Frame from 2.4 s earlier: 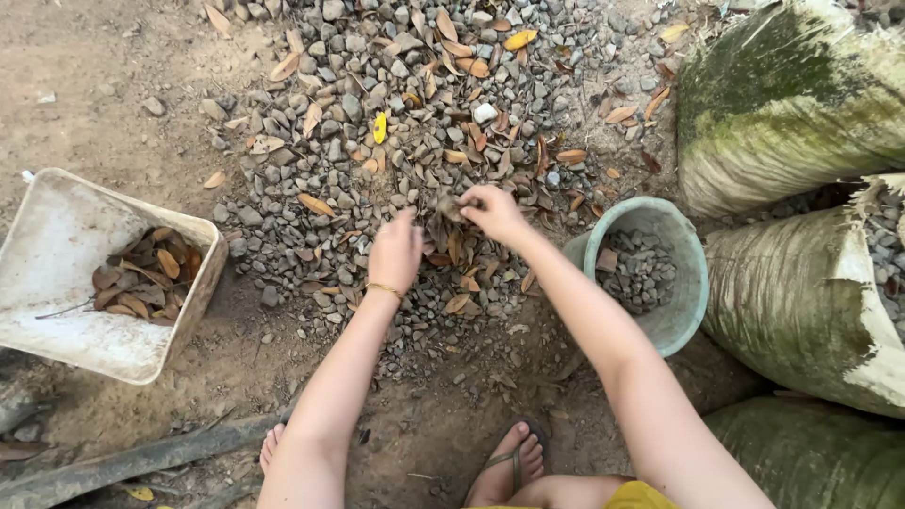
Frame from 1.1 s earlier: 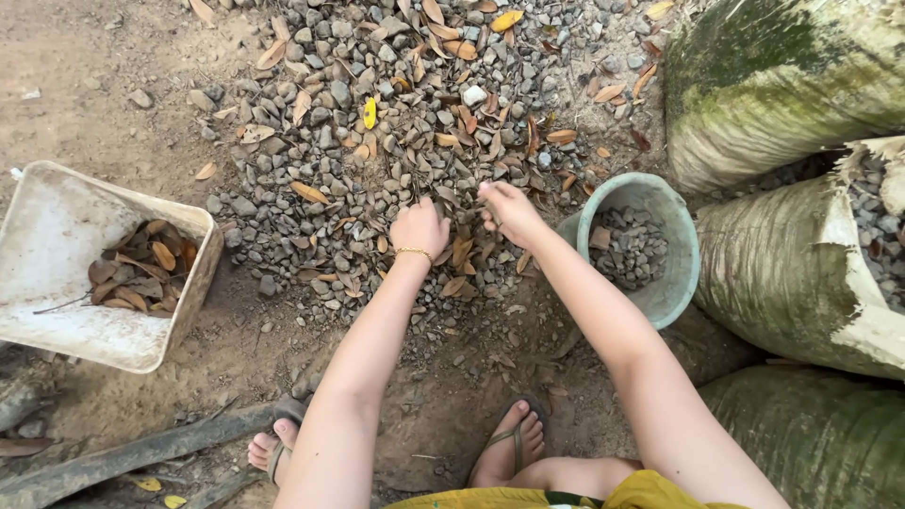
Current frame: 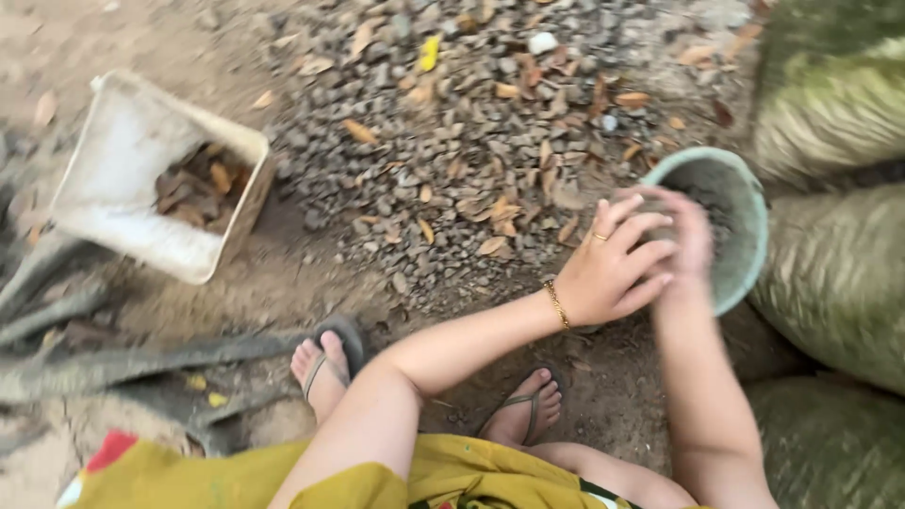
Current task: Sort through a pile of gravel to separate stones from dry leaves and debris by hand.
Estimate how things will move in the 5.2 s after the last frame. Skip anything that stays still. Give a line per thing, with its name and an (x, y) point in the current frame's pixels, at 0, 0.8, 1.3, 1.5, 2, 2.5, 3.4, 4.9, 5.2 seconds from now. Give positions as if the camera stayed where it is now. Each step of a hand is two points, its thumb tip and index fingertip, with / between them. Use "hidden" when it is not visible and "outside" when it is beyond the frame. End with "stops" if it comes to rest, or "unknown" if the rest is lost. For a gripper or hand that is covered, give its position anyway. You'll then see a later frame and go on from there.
handful of gray stones: hidden hidden hidden hidden (554, 251) (581, 259) hidden hidden (600, 306)
left hand: (657, 272)/(660, 242) (391, 207)/(381, 193) (501, 264)/(504, 245) (506, 241)/(507, 238) (509, 245)/(515, 241) (500, 267)/(502, 261) (543, 279)/(540, 277) (735, 291)/(744, 278) (695, 278)/(700, 272)
right hand: (676, 192)/(642, 190) (706, 194)/(719, 176) (522, 248)/(525, 239) (542, 233)/(547, 228) (552, 256)/(553, 248) (574, 257)/(572, 250) (569, 272)/(583, 267) (587, 290)/(594, 277) (591, 290)/(588, 295)

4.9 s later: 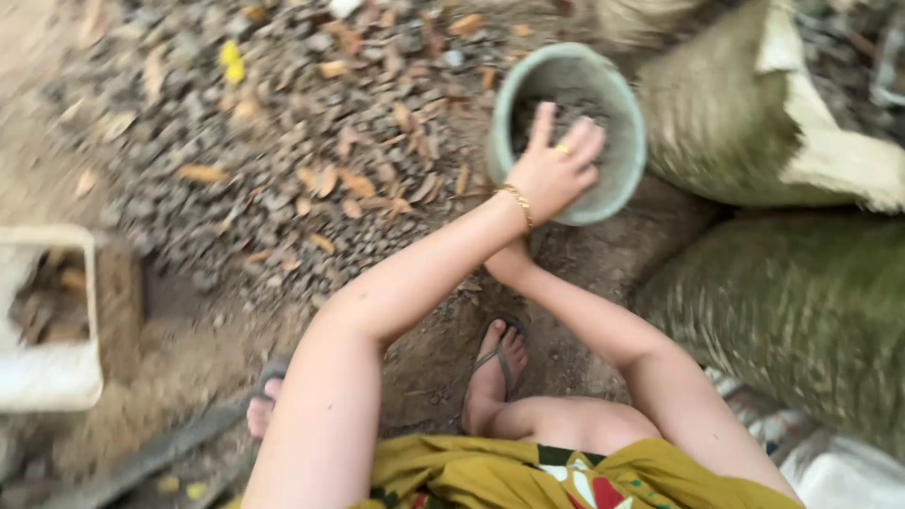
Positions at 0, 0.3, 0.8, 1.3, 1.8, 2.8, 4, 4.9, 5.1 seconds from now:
handful of gray stones: hidden (491, 245) (502, 201) (546, 125) hidden hidden hidden hidden hidden
left hand: (579, 179)/(581, 163) (538, 185)/(541, 176) (497, 227)/(478, 211) (344, 155)/(330, 149) (334, 203)/(335, 196) (346, 166)/(351, 151) (343, 211)/(345, 199) (391, 201)/(393, 189) (416, 206)/(413, 189)
right hand: (474, 235)/(476, 219) (476, 234)/(477, 239) (504, 170)/(490, 180) (529, 136)/(522, 126) (379, 193)/(393, 137) (384, 218)/(378, 207) (441, 158)/(437, 153) (451, 189)/(441, 178) (471, 201)/(473, 194)

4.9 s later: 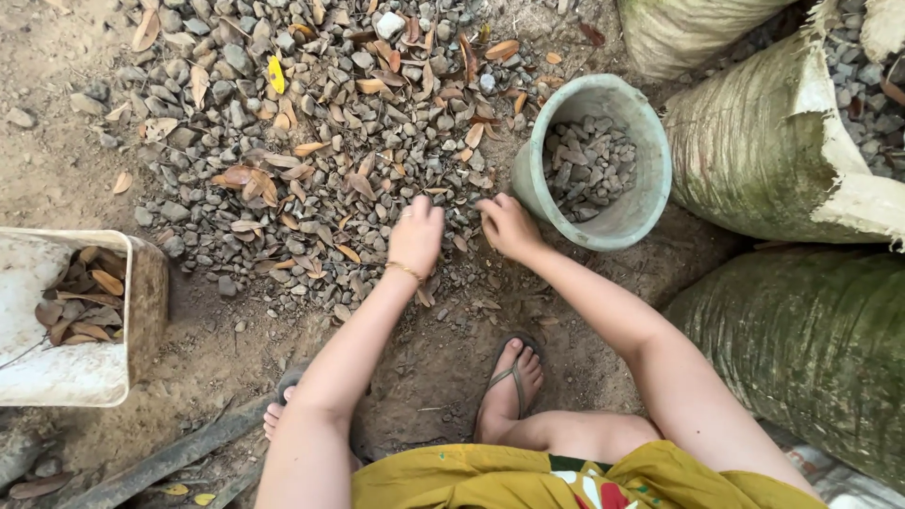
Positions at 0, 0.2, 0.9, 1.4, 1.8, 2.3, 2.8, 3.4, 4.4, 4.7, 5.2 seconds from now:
handful of gray stones: hidden hidden (488, 240) hidden hidden hidden (509, 266) (613, 174) hidden hidden hidden
handful of gray stones: hidden hidden hidden hidden hidden hidden hidden hidden hidden (459, 238) (497, 229)
left hand: (429, 228)/(432, 216) (453, 235)/(452, 218) (441, 230)/(440, 229) (418, 238)/(418, 232) (443, 247)/(441, 242) (449, 257)/(453, 238) (436, 216)/(437, 226) (552, 161)/(544, 133) (419, 240)/(426, 233) (417, 214)/(407, 201) (459, 216)/(464, 222)
right hand: (488, 221)/(478, 210) (505, 234)/(507, 227) (480, 246)/(486, 236) (478, 282)/(475, 272) (483, 282)/(486, 272) (484, 284)/(482, 279) (504, 265)/(509, 258) (607, 176)/(625, 146) (467, 229)/(464, 219) (458, 246)/(456, 236) (494, 206)/(488, 219)

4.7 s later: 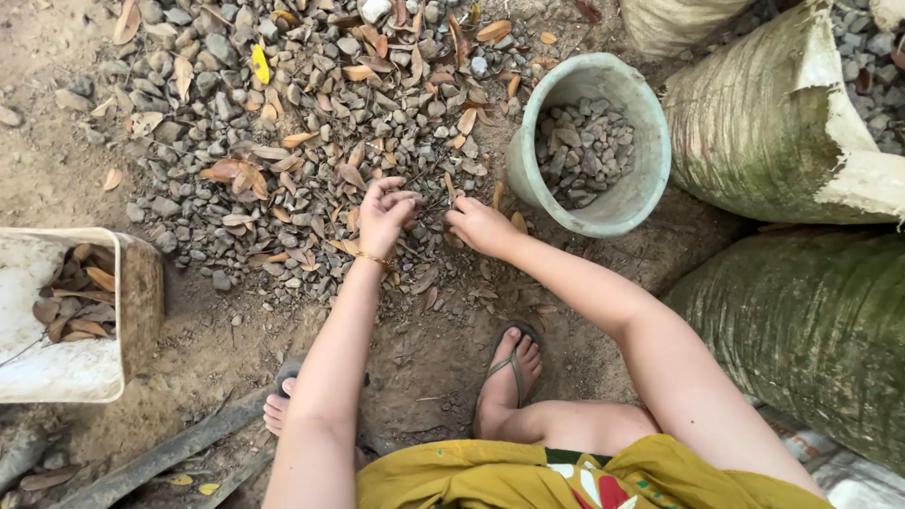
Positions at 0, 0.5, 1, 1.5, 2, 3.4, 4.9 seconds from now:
handful of gray stones: (455, 223) (494, 215) (598, 153) hidden hidden hidden hidden
handful of gray stones: hidden hidden hidden hidden (472, 183) (469, 214) (603, 154)
left hand: (411, 200)/(400, 185) (454, 201)/(459, 208) (451, 217)/(444, 199) (448, 192)/(450, 174) (430, 210)/(428, 206) (456, 205)/(471, 185) (482, 160)/(475, 147)
right hand: (454, 232)/(452, 221) (490, 190)/(484, 205) (575, 154)/(565, 165) (466, 154)/(466, 138) (463, 180)/(466, 180) (473, 191)/(469, 201) (593, 185)/(598, 129)

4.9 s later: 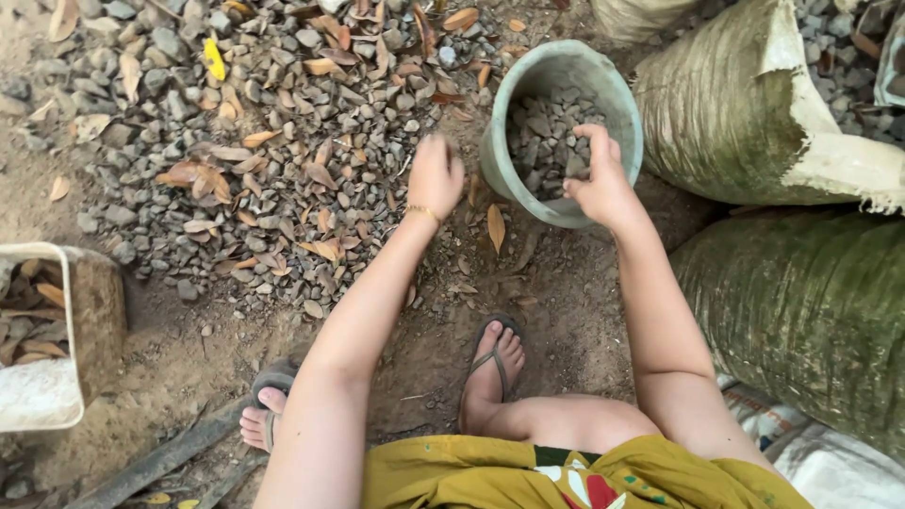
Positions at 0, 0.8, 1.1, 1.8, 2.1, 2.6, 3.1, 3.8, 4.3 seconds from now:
clump of dry brown leaves: (197, 178) (197, 178) (197, 178) (197, 178) (197, 178) (141, 173) (149, 166) hidden hidden
left hand: (457, 163)/(450, 150) (405, 178)/(410, 177) (449, 211)/(451, 200) (378, 233)/(377, 234) (359, 266)/(353, 228) (209, 179)/(203, 153) (243, 151)/(255, 124) (157, 207)/(154, 188) (368, 250)/(370, 229)
right hand: (571, 188)/(574, 131) (501, 203)/(495, 200) (508, 237)/(502, 213) (462, 239)/(462, 228) (417, 232)/(402, 232) (402, 197)/(409, 192) (420, 172)/(419, 179) (370, 180)/(374, 188) (413, 198)/(438, 174)

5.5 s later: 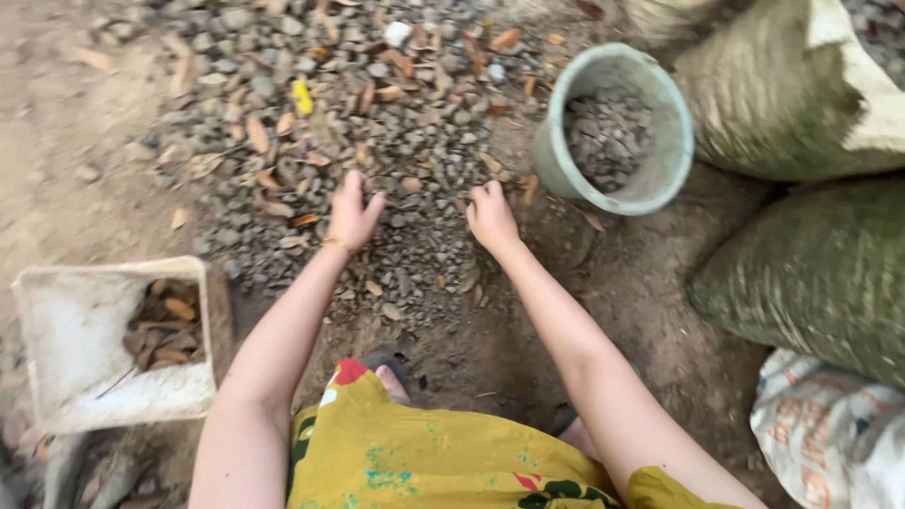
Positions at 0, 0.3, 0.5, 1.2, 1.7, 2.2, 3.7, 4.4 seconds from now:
handful of gray stones: hidden (372, 215) (369, 220) (576, 165) hidden hidden hidden hidden
left hand: (380, 194)/(366, 188) (365, 195)/(371, 203) (358, 185)/(370, 209) (383, 231)/(379, 201) (368, 306)/(377, 297) (362, 241)/(369, 238) (391, 278)/(378, 251) (379, 273)/(380, 268)
right hand: (470, 206)/(473, 199) (467, 213)/(473, 200) (452, 204)/(446, 202) (589, 139)/(598, 135) (396, 281)/(394, 276) (390, 233)/(365, 248) (421, 215)/(420, 189) (387, 242)/(380, 212)

